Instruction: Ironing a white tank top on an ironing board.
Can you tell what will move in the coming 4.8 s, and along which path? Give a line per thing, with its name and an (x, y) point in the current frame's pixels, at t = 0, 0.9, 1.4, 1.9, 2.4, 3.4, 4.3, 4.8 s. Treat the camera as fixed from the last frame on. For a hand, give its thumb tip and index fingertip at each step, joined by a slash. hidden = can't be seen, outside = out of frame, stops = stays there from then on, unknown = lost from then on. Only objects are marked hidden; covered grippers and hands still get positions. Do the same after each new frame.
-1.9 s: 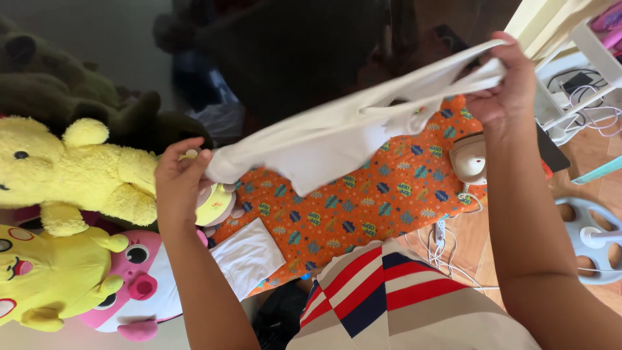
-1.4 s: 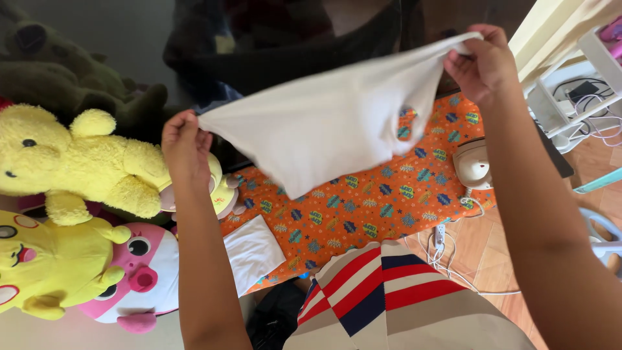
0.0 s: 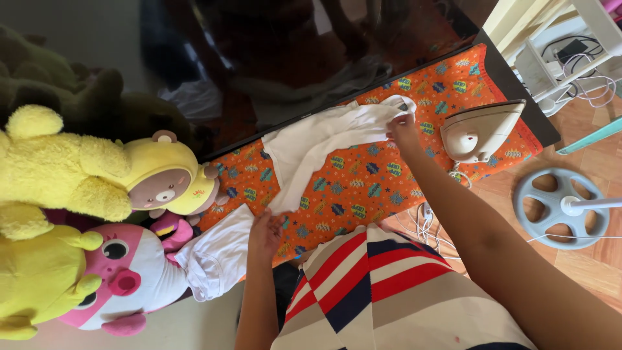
white tank top: (321, 144) (324, 145) (326, 150) (331, 160) (317, 145) (336, 109) (364, 169) (358, 174)
cream electric iron: (476, 131) (476, 131) (476, 131) (476, 131) (476, 131) (476, 131) (476, 131) (472, 160)
left hand: (268, 209)/(267, 211) (266, 214)/(267, 218) (273, 222)/(273, 227) (276, 224)/(277, 230) (246, 202)/(249, 205) (261, 160)/(260, 159) (332, 244)/(328, 249) (329, 245)/(324, 254)
right hand: (389, 123)/(395, 122) (372, 141)/(373, 138) (373, 161)/(372, 152) (383, 168)/(385, 164) (391, 124)/(394, 118) (427, 97)/(429, 98) (429, 193)/(430, 194) (469, 172)/(488, 166)

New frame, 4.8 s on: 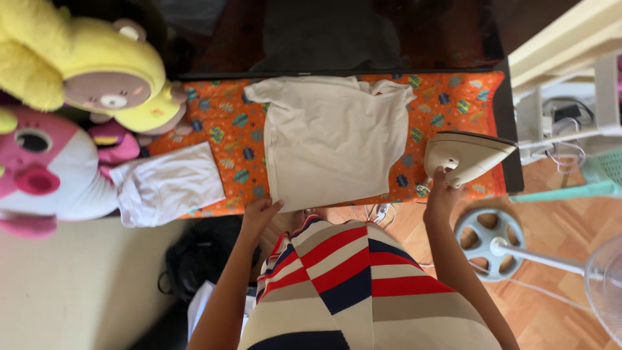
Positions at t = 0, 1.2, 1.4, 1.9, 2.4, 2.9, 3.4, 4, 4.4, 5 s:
white tank top: (332, 139) (324, 131) (316, 119) (316, 117) (328, 109) (318, 102) (309, 104) (304, 105) (304, 107) (312, 113)
cream electric iron: (465, 157) (270, 198) (292, 158) (289, 152) (290, 123) (296, 126) (358, 118) (450, 61) (439, 105) (444, 110)
left hand: (280, 203)/(272, 211) (268, 213)/(269, 215) (251, 206)/(254, 204) (263, 121)/(257, 119) (255, 120)/(250, 119) (267, 165)/(256, 164) (257, 157)/(253, 160) (247, 153)/(243, 156) (261, 178)/(256, 181) (248, 125)/(245, 123)
right hand: (438, 171)/(456, 170) (295, 193)/(313, 180) (303, 152)/(324, 141) (303, 163)/(325, 151) (291, 135)/(314, 130) (293, 132)/(316, 130) (353, 108)/(376, 115) (444, 73)/(452, 76) (417, 122)/(431, 120) (418, 164)/(435, 165)

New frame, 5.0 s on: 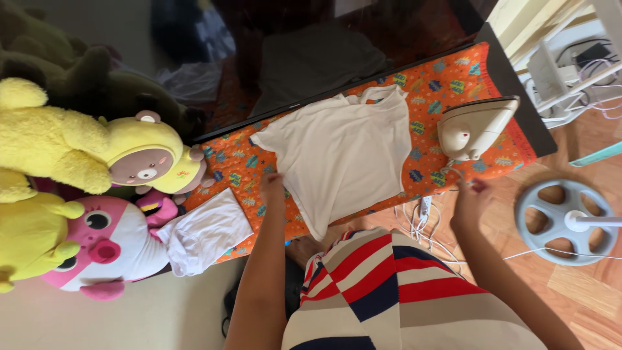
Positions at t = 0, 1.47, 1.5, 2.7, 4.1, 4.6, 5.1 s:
white tank top: (342, 156) (300, 192) (300, 192) (255, 230) (326, 150) (335, 158) (331, 155)
left hand: (282, 176)/(278, 174) (254, 222)/(211, 189) (255, 223)/(213, 189) (215, 280)/(131, 205) (281, 216)/(276, 214) (287, 190)/(280, 185) (267, 203)/(264, 201)
right hand: (457, 181)/(476, 178) (357, 159)/(351, 150) (356, 161)/(350, 153) (324, 166)/(308, 137) (383, 178)/(387, 176) (394, 197)/(400, 193) (392, 203)/(394, 197)

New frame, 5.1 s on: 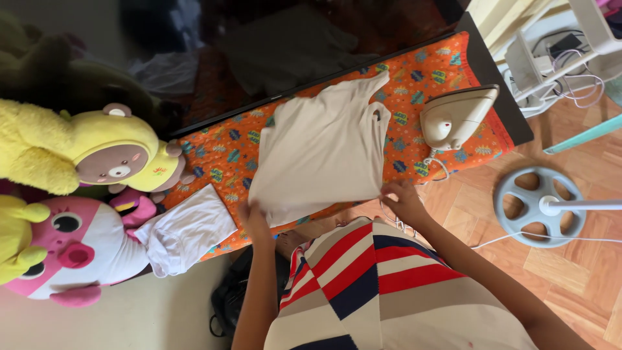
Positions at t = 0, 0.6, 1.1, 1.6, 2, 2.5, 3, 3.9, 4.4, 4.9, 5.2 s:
white tank top: (321, 151) (315, 159) (257, 163) (227, 146) (258, 82) (299, 148) (308, 163) (295, 164) (293, 162) (299, 167) (306, 174)
cream electric iron: (457, 117) (457, 117) (457, 117) (457, 117) (457, 117) (457, 117) (457, 117) (347, 169) (330, 164) (351, 160) (358, 164)
left hand: (257, 202)/(254, 200) (258, 215)/(261, 210) (167, 185)/(171, 153) (112, 141)/(109, 109) (100, 142)/(78, 112) (208, 215)/(208, 210) (255, 237)/(250, 243) (225, 224)/(230, 225) (244, 206)/(233, 198) (234, 164)/(231, 162) (239, 158)/(236, 167)
right hand: (382, 198)/(384, 192) (372, 157)/(371, 149) (360, 121)/(366, 104) (364, 95)/(362, 99) (432, 10)/(435, 5) (405, 126)/(407, 121) (426, 169)/(439, 163) (336, 168)/(345, 147) (322, 163)/(329, 138) (342, 158)/(356, 143) (351, 162)/(365, 147)

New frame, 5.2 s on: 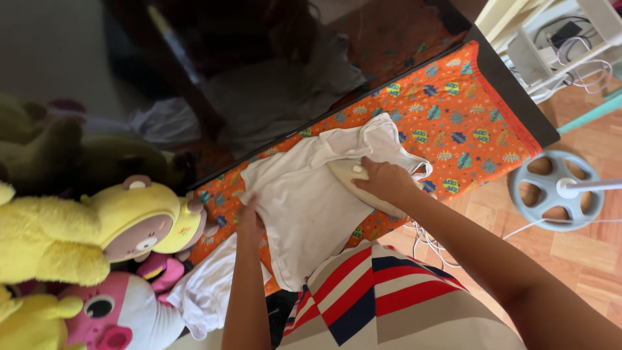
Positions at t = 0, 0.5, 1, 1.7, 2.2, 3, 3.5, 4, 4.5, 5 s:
white tank top: (316, 199) (321, 192) (319, 196) (309, 196) (308, 190) (307, 196) (302, 202) (307, 196) (316, 186) (321, 181)
cream electric iron: (362, 185) (413, 168) (408, 160) (358, 168) (357, 158) (404, 147) (382, 162) (425, 141) (483, 74) (470, 109)
left hand: (250, 196)/(248, 204) (256, 199)/(259, 194) (255, 204)/(256, 199) (249, 205)/(251, 203) (238, 205)/(241, 203) (231, 208)/(232, 209) (227, 211)/(229, 207) (232, 213)/(234, 209) (253, 207)/(264, 205) (281, 226)/(278, 215)
right hand: (355, 183)/(367, 165) (396, 170)/(408, 153) (392, 159)/(406, 150) (347, 172)/(349, 150) (347, 155)/(353, 130) (389, 133)/(397, 115) (367, 161)/(366, 134) (403, 135)/(409, 114) (464, 79)/(480, 74) (459, 139)/(483, 136)

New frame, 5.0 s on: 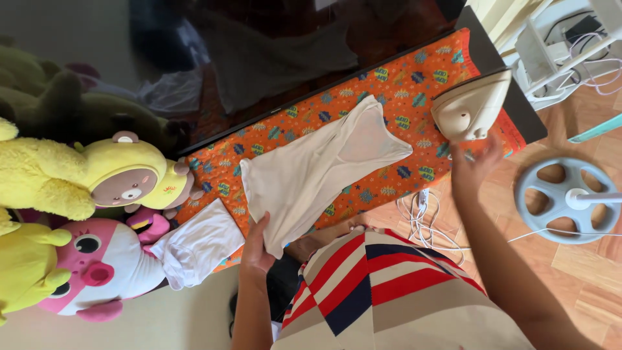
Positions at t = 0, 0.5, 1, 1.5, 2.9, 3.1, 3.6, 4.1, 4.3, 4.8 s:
white tank top: (313, 173) (290, 199) (281, 109) (313, 163) (322, 174) (323, 174) (324, 173) (330, 174) (336, 170) (334, 161)
cream electric iron: (471, 107) (471, 107) (471, 107) (471, 107) (412, 165) (359, 208) (325, 216) (300, 225) (284, 200) (295, 193)
left hand: (267, 214)/(267, 203) (244, 218)/(241, 197) (204, 168)/(179, 145) (272, 233)/(274, 237) (274, 229)/(280, 225) (282, 227)/(290, 223) (270, 233)/(272, 235) (273, 233)/(276, 237) stops
right hand: (458, 145)/(483, 144) (360, 130)/(358, 130) (423, 44)/(422, 37) (399, 163)/(410, 155) (420, 158)/(437, 144) (368, 199)/(382, 182) (332, 207)/(338, 189) (313, 216)/(314, 197) (290, 195)/(300, 180) (294, 185)/(304, 170)

